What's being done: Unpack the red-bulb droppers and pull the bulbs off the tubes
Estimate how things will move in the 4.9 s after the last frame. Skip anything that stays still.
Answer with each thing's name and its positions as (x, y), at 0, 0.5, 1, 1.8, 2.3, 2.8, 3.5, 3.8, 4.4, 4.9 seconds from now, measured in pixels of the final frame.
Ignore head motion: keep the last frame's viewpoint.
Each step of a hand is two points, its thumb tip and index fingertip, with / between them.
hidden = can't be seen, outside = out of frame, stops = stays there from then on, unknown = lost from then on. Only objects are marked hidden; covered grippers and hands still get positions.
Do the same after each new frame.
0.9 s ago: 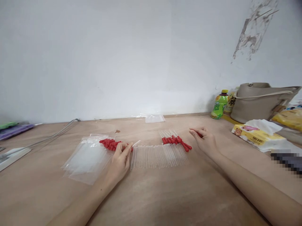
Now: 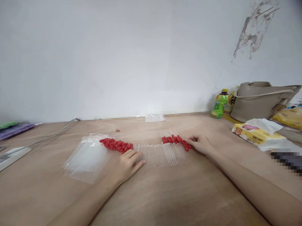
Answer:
clear dropper tube: hidden hidden hidden (168, 138) (152, 162) (152, 168) (146, 163) (138, 148) (138, 149) hidden
red rubber bulb: hidden hidden hidden (179, 141) (160, 160) (170, 153) (182, 144) (187, 140) (191, 134) (188, 141)
left hand: (144, 160)/(143, 156) (139, 170)/(145, 157) (140, 169)/(142, 148) (139, 157)/(144, 146) (149, 164)/(151, 161) (150, 170)/(154, 169) (140, 166)/(145, 165) (134, 151)/(138, 145) (138, 154)/(146, 148) (140, 163)/(145, 159)
right hand: (186, 140)/(187, 142) (183, 136)/(184, 138) (180, 135)/(182, 140) (174, 142)/(174, 141) (160, 164)/(157, 157) (159, 167)/(157, 165) (169, 160)/(165, 159) (181, 139)/(179, 135) (190, 135)/(188, 134) (189, 136)/(188, 138)

